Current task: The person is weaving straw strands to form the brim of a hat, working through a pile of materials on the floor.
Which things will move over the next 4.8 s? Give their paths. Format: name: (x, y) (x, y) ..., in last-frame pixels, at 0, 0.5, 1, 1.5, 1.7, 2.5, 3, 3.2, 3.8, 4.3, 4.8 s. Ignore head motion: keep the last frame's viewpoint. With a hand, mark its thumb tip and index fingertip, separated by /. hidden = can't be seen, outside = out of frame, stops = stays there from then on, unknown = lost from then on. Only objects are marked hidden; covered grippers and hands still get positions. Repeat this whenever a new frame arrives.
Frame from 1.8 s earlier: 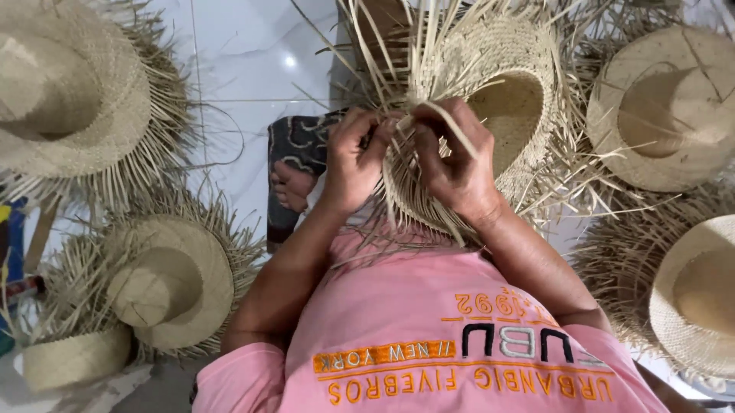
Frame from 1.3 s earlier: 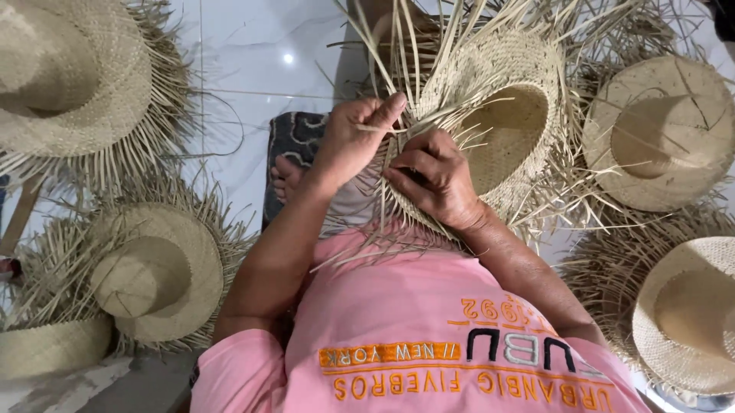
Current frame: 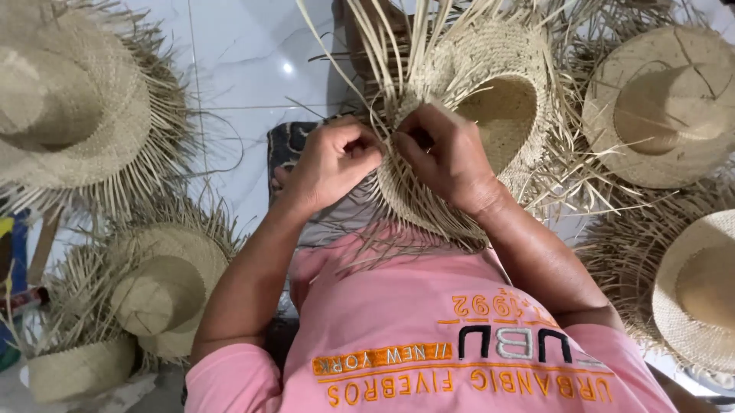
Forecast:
left hand: (382, 153)/(381, 151) (379, 148)/(383, 142) (379, 150)/(385, 143) (388, 146)/(387, 143) (396, 152)/(377, 153) (378, 139)/(374, 146) (384, 135)/(377, 145) (383, 135)/(377, 144) (386, 135)/(382, 133) (380, 134)/(384, 128) (387, 142)/(380, 142)
right hand: (400, 137)/(404, 134) (401, 142)/(395, 131) (391, 169)/(393, 159) (393, 134)/(389, 145) (373, 138)/(361, 138) (404, 169)/(403, 170) (397, 156)/(401, 159) (405, 139)/(400, 145) (402, 131)/(402, 119) (402, 132)/(400, 124) (389, 120)/(384, 111)

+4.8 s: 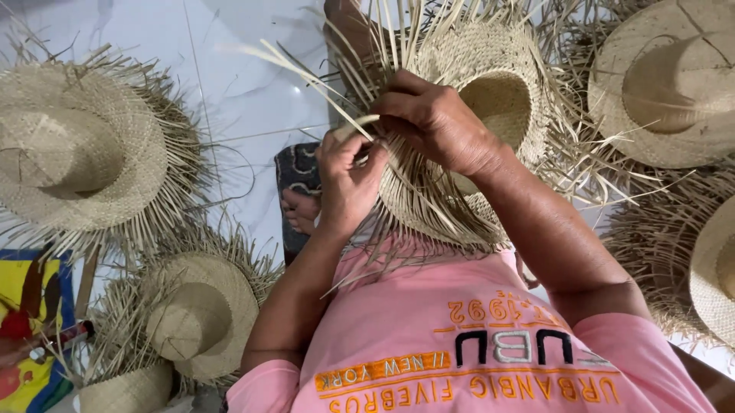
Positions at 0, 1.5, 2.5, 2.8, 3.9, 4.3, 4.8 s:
left hand: (384, 148)/(377, 149) (386, 128)/(369, 155) (381, 125)/(379, 148) (387, 128)/(378, 144) (382, 154)/(387, 146) (383, 150)/(371, 144) (384, 148)/(374, 143)
right hand: (382, 128)/(375, 120) (392, 158)/(398, 170) (418, 175)/(429, 180) (517, 168)/(519, 162) (385, 151)/(381, 130) (396, 150)/(397, 137) (396, 152)/(396, 136)

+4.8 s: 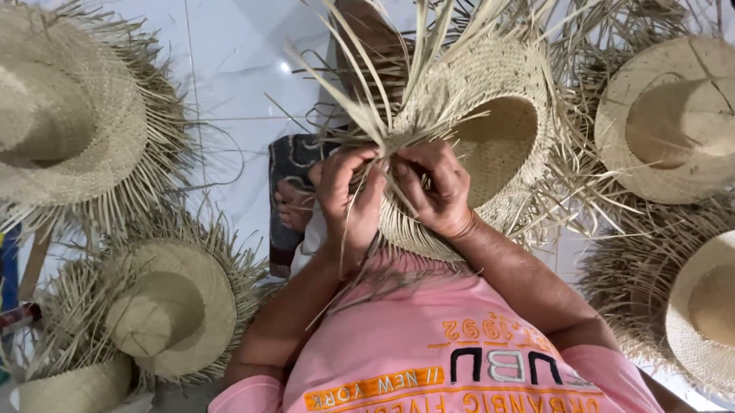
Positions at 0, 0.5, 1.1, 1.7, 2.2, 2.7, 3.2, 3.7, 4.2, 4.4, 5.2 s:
left hand: (389, 160)/(379, 154) (385, 163)/(388, 162) (385, 171)/(376, 180) (368, 171)/(376, 173) (372, 169)/(378, 170) (381, 171)/(372, 177) (375, 175)/(378, 161) (382, 169)/(382, 166) (380, 166)/(383, 162) (374, 181)/(376, 171) (376, 160)/(378, 160)
right hand: (399, 165)/(402, 149) (397, 163)/(396, 146) (333, 233)/(325, 225) (398, 180)/(394, 178) (392, 171)/(399, 170) (419, 144)/(425, 145) (394, 174)/(390, 145) (392, 192)/(387, 178) (402, 175)/(397, 181) (378, 175)/(367, 179) (386, 186)/(383, 170)

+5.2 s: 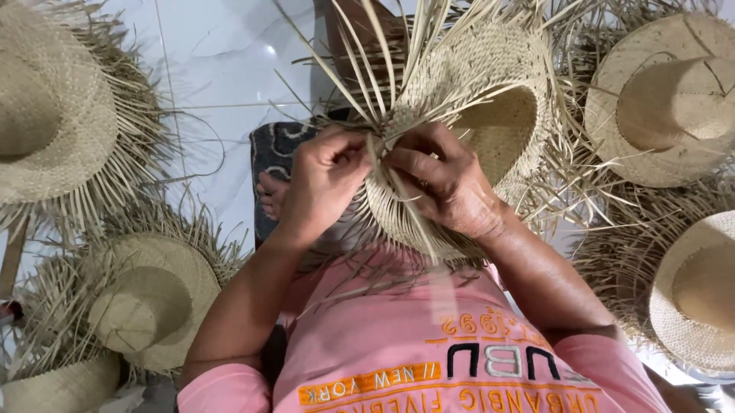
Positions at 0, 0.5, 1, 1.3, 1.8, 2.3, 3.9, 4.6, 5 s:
left hand: (378, 150)/(379, 149) (388, 143)/(384, 151) (383, 152)/(381, 153) (385, 156)/(380, 140) (380, 138)/(380, 133) (382, 142)/(361, 130) (356, 167)/(358, 154) (399, 154)/(382, 143) (403, 156)/(388, 145)
right hand: (388, 177)/(385, 159) (403, 161)/(414, 166) (402, 130)/(387, 136) (444, 111)/(444, 65) (393, 126)/(389, 120) (412, 184)/(407, 181) (380, 207)/(379, 199) (389, 208)/(389, 198) (402, 155)/(400, 134)

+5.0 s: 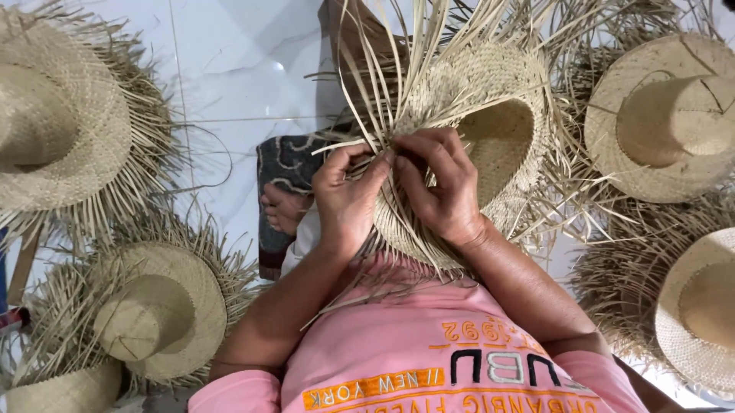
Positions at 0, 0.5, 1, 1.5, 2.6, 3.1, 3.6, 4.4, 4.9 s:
left hand: (400, 160)/(386, 149) (389, 156)/(389, 157) (392, 151)/(386, 173) (353, 169)/(356, 166) (374, 161)/(375, 163) (367, 159)/(374, 162) (372, 161)/(379, 167) (366, 162)/(367, 162) (372, 158)/(375, 159)
right hand: (399, 159)/(397, 139) (397, 158)/(392, 143) (373, 214)/(367, 205) (359, 239)/(354, 231) (379, 193)/(379, 186) (382, 173)/(385, 174) (392, 165)/(395, 164) (494, 87)/(497, 82) (382, 169)/(380, 160)

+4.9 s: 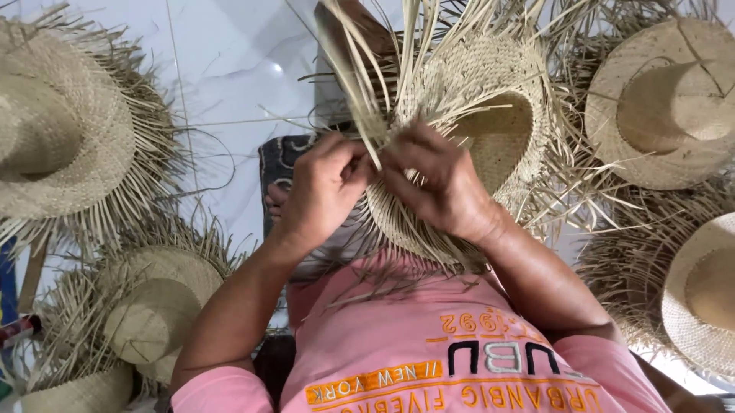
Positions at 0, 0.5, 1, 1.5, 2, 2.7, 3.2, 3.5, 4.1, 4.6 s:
unfinished woven straw hat: (464, 145) (462, 147) (466, 149) (478, 147) (471, 144) (460, 136) (453, 143) (445, 143) (448, 140) (442, 133)
left hand: (371, 160)/(374, 160) (375, 158)/(376, 158) (378, 154)/(382, 150) (377, 155)/(381, 142) (376, 146)/(379, 146) (371, 145)/(367, 152) (371, 137)/(366, 139) (372, 139)/(370, 138) (379, 128)/(366, 129) (377, 121)/(373, 129)
right hand: (382, 169)/(379, 161) (387, 180)/(393, 170) (404, 165)/(396, 171) (390, 137)/(383, 126) (398, 171)/(397, 166) (393, 166)/(391, 162) (416, 115)/(405, 98) (380, 138)/(380, 128) (394, 171)/(393, 167) (394, 226)/(398, 217)

